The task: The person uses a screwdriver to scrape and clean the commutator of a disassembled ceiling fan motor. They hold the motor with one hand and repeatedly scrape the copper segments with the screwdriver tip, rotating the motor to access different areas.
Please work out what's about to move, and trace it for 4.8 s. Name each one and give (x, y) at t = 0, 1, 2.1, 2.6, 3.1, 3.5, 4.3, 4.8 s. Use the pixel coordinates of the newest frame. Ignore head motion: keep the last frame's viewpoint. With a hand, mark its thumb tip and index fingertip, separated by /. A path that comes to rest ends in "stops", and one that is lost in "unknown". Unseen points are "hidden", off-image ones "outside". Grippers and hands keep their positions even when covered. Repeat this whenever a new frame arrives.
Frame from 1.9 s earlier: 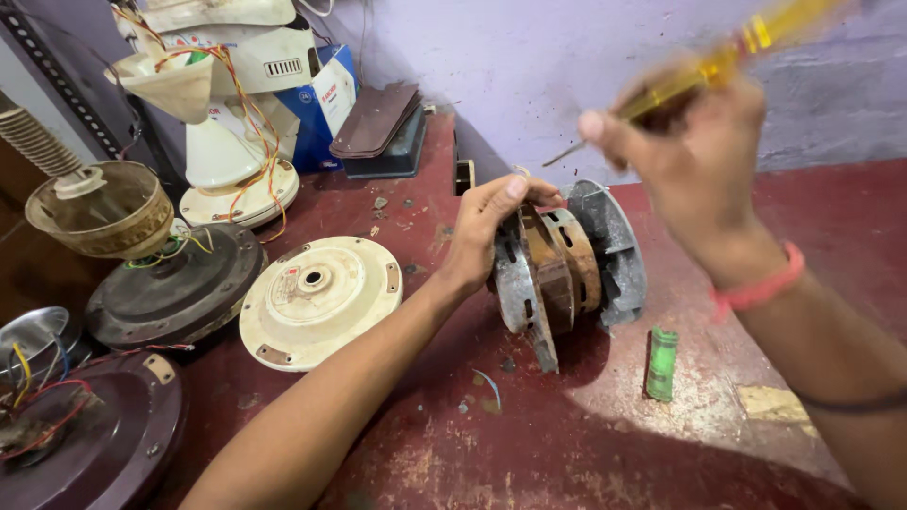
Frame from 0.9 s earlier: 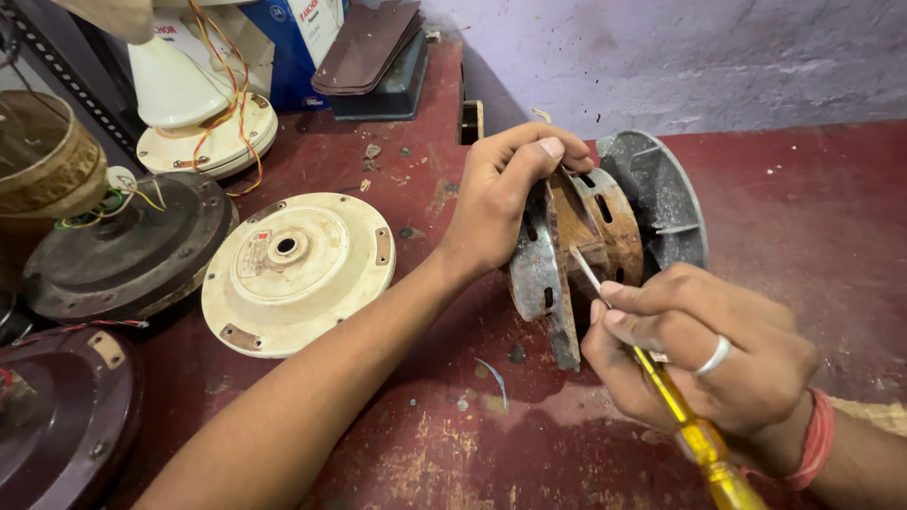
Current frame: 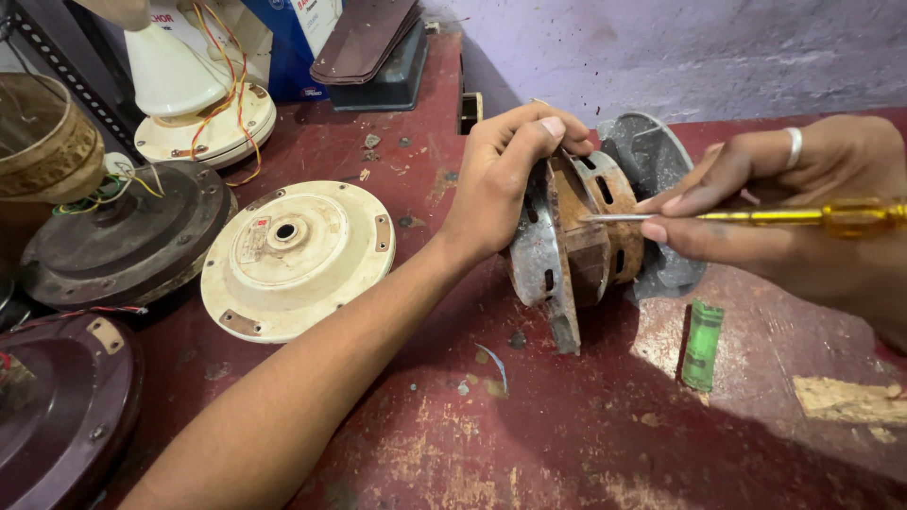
yellow-handled screwdriver: (829, 217) (835, 150) (833, 150) (834, 148) (829, 146) (828, 150) (835, 144) (809, 175)
right hand: (669, 218)/(689, 219) (682, 195)/(707, 199) (681, 199)/(695, 195) (685, 199)/(698, 189) (673, 199)/(695, 198) (678, 192)/(705, 195) (680, 188)/(703, 197) (669, 219)/(687, 212)

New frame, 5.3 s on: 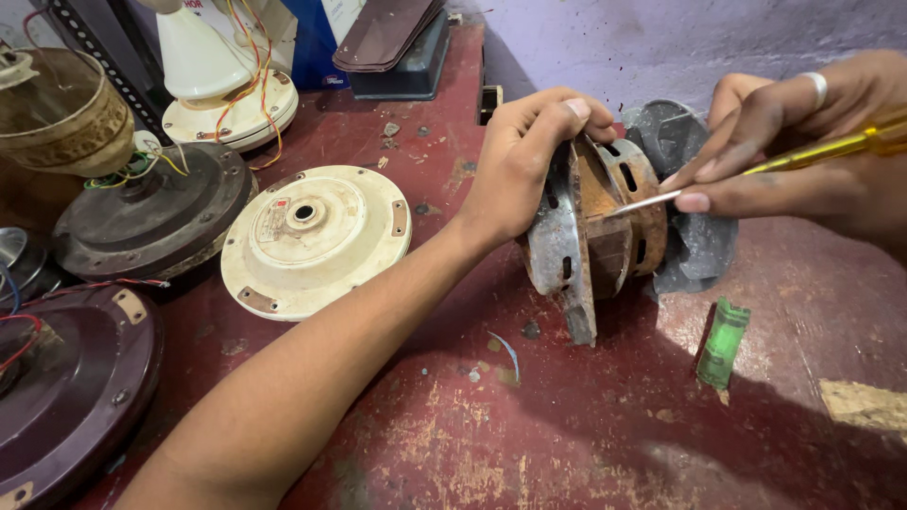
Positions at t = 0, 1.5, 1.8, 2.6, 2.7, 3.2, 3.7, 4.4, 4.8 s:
yellow-handled screwdriver: (848, 144) (865, 131) (840, 149) (861, 141) (844, 162) (861, 147) (858, 137) (817, 233) (753, 306)
right hand: (677, 191)/(707, 196) (703, 177)/(724, 180) (687, 191)/(712, 191) (679, 191)/(703, 195) (689, 200)/(715, 193) (682, 196)/(703, 193) (678, 188)/(698, 187) (659, 214)/(696, 228) (607, 239)/(634, 233)

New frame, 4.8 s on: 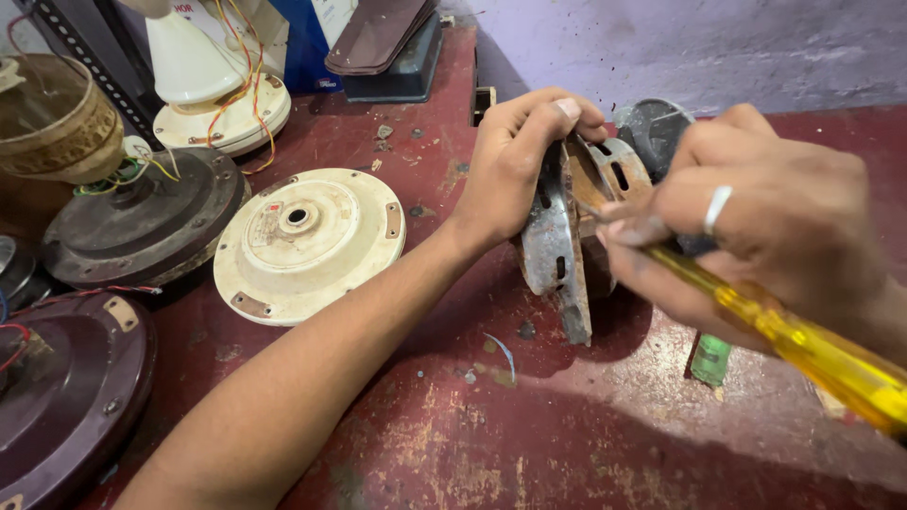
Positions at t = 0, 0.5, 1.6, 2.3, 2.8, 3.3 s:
yellow-handled screwdriver: (744, 305) (727, 306) outside (755, 369) (767, 366) (796, 358)
left hand: (565, 107)/(600, 124) (561, 109)/(597, 127) (563, 110)/(575, 72) (565, 105)/(596, 108) stops
right hand: (599, 240)/(625, 234) (595, 220)/(618, 226) (846, 75)/(857, 96) (635, 227)/(639, 226) (640, 249)/(645, 247) (650, 241)/(651, 232)

